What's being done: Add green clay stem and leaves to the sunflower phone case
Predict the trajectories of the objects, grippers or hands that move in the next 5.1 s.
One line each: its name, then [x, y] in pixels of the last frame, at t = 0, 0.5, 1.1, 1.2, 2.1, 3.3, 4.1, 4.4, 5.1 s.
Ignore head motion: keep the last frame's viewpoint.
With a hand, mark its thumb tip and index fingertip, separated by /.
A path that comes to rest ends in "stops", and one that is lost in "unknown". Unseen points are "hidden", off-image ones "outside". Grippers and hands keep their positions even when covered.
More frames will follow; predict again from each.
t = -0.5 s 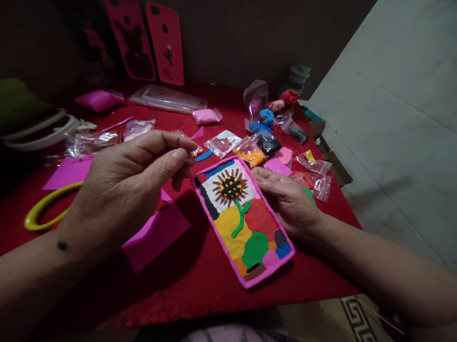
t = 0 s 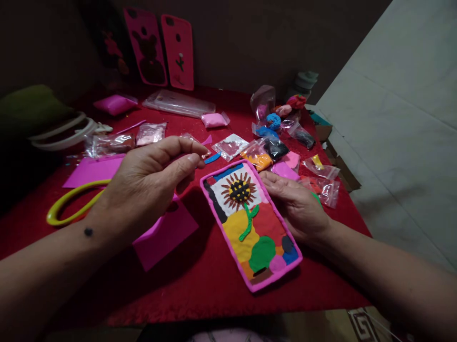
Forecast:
pink sculpting tool: [204, 143] [210, 151] [196, 131] [195, 129] [169, 176] [169, 190] stops
plastic bag of green clay: [316, 197] [316, 197] [316, 197] [316, 197] [316, 197] [315, 211] [314, 204] [308, 210] [348, 324]
left hand: [201, 159]/[207, 160] [206, 163]/[210, 168] [190, 149]/[203, 148] [188, 148]/[203, 150] [158, 184]/[164, 178] [303, 204]/[289, 227] [288, 200]/[293, 211] [288, 209]/[297, 217] [320, 330]/outside
right hand: [258, 183]/[261, 187] [258, 182]/[262, 187] [261, 186]/[250, 187] [270, 183]/[259, 179] [320, 154]/[314, 142] [313, 219]/[305, 188] [306, 213]/[307, 183] [306, 219]/[306, 187] [349, 317]/[343, 282]

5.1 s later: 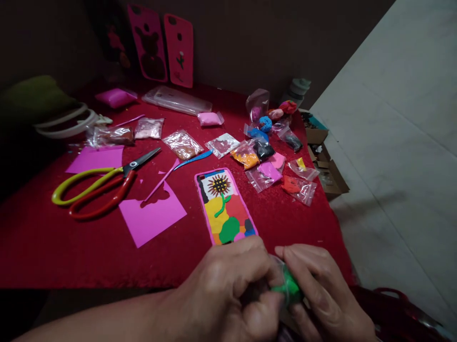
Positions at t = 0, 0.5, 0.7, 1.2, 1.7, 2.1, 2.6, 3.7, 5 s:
plastic bag of green clay: [287, 285] [284, 279] [279, 269] [280, 272] [282, 273] [286, 270] [285, 265] [296, 251] [289, 206]
small piece of green clay: hidden hidden hidden hidden hidden hidden [271, 271] [254, 248] [209, 243]
left hand: [268, 290]/[272, 312] [269, 280]/[277, 287] [264, 269]/[267, 290] [264, 269]/[274, 279] [268, 269]/[274, 288] [271, 276]/[282, 299] [270, 266]/[286, 275] [257, 247]/[263, 251] [219, 243]/[213, 243]
right hand: [294, 285]/[281, 252] [280, 284]/[275, 247] [274, 279]/[272, 245] [273, 282]/[279, 250] [277, 283]/[275, 272] [284, 286]/[275, 286] [281, 278]/[280, 278] [286, 257]/[304, 222] [284, 186]/[285, 188]

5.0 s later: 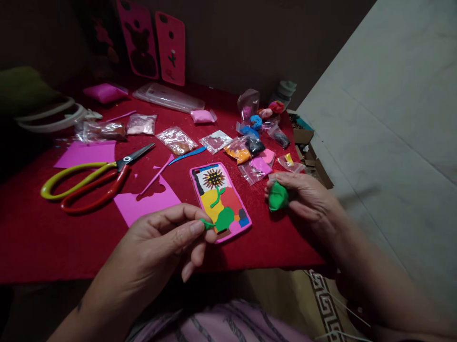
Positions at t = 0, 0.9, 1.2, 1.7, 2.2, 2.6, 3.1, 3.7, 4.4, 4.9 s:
small piece of green clay: [207, 224] [207, 222] [222, 245] [238, 227] [254, 208] [233, 186] [240, 181] [241, 186] [236, 178] [236, 177]
left hand: [216, 224]/[211, 225] [211, 222]/[210, 223] [225, 240]/[224, 242] [239, 260]/[231, 262] [198, 228]/[202, 235] [192, 223]/[195, 230] [192, 228]/[196, 237] [193, 228]/[197, 237] [192, 229]/[196, 236] [183, 215]/[186, 241]
right hand: [273, 176]/[274, 179] [275, 173]/[277, 157] [243, 274]/[223, 236] [230, 274]/[207, 259] [250, 204]/[254, 211] [230, 186]/[229, 182] [235, 186]/[232, 178] [240, 186]/[237, 178] [230, 179]/[228, 173] [231, 174]/[233, 179]

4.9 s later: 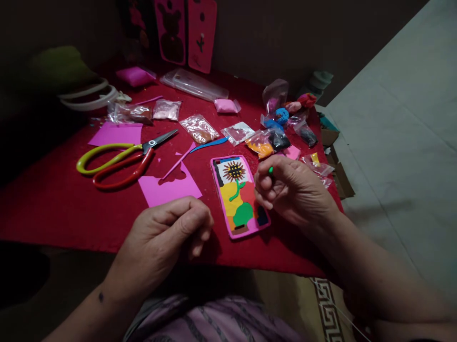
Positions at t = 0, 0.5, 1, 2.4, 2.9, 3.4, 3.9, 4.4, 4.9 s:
small piece of green clay: [271, 170] [263, 181] [261, 180] [269, 175] [264, 176] [264, 171] [269, 173] [264, 173] [268, 177]
left hand: [207, 204]/[207, 231] [225, 217]/[222, 229] [220, 218]/[217, 230] [216, 212]/[218, 210] [216, 214]/[219, 214] [214, 219]/[217, 219] [218, 218]/[217, 223] stops
right hand: [268, 166]/[265, 172] [263, 182]/[261, 177] [262, 181]/[257, 173] [270, 171]/[267, 171] [261, 175]/[262, 172] [263, 173]/[261, 167] [264, 177]/[267, 174] [264, 171]/[258, 171] [264, 180]/[267, 177]

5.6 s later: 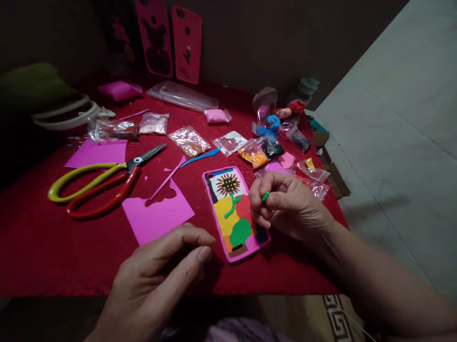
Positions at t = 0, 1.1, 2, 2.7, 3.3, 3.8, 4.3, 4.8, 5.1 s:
small piece of green clay: [265, 197] [264, 201] [258, 205] [257, 207] [253, 219] [248, 217] [248, 216] [249, 206] [250, 200]
left hand: [212, 249]/[215, 250] [209, 249]/[214, 251] [213, 248]/[212, 251] [212, 248]/[212, 245] [252, 226]/[257, 207] [245, 223]/[251, 213] [250, 223]/[257, 220] [248, 198]/[243, 208] [253, 196]/[250, 217]
right hand: [264, 199]/[267, 197] [262, 204]/[253, 182] [256, 212]/[244, 187] [255, 214]/[238, 184] [252, 228]/[235, 194] [249, 220]/[234, 194] [248, 219]/[236, 191] [254, 207]/[245, 188] [250, 200]/[245, 189]

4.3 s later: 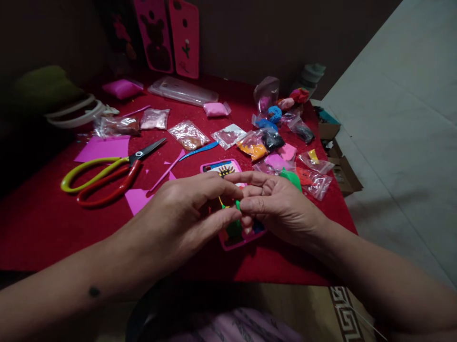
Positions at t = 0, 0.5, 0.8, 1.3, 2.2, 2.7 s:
small piece of green clay: [238, 204] [239, 195] [240, 189] [237, 186] stops
left hand: [239, 211]/[247, 208] [237, 187]/[234, 197] [243, 185]/[240, 205] [238, 180]/[231, 200] [237, 188]/[230, 207] [241, 190]/[231, 205]
right hand: [236, 206]/[228, 181] [242, 195]/[235, 177] [239, 189]/[236, 178] [235, 192]/[235, 175] [232, 190]/[234, 178] [229, 192]/[231, 181]

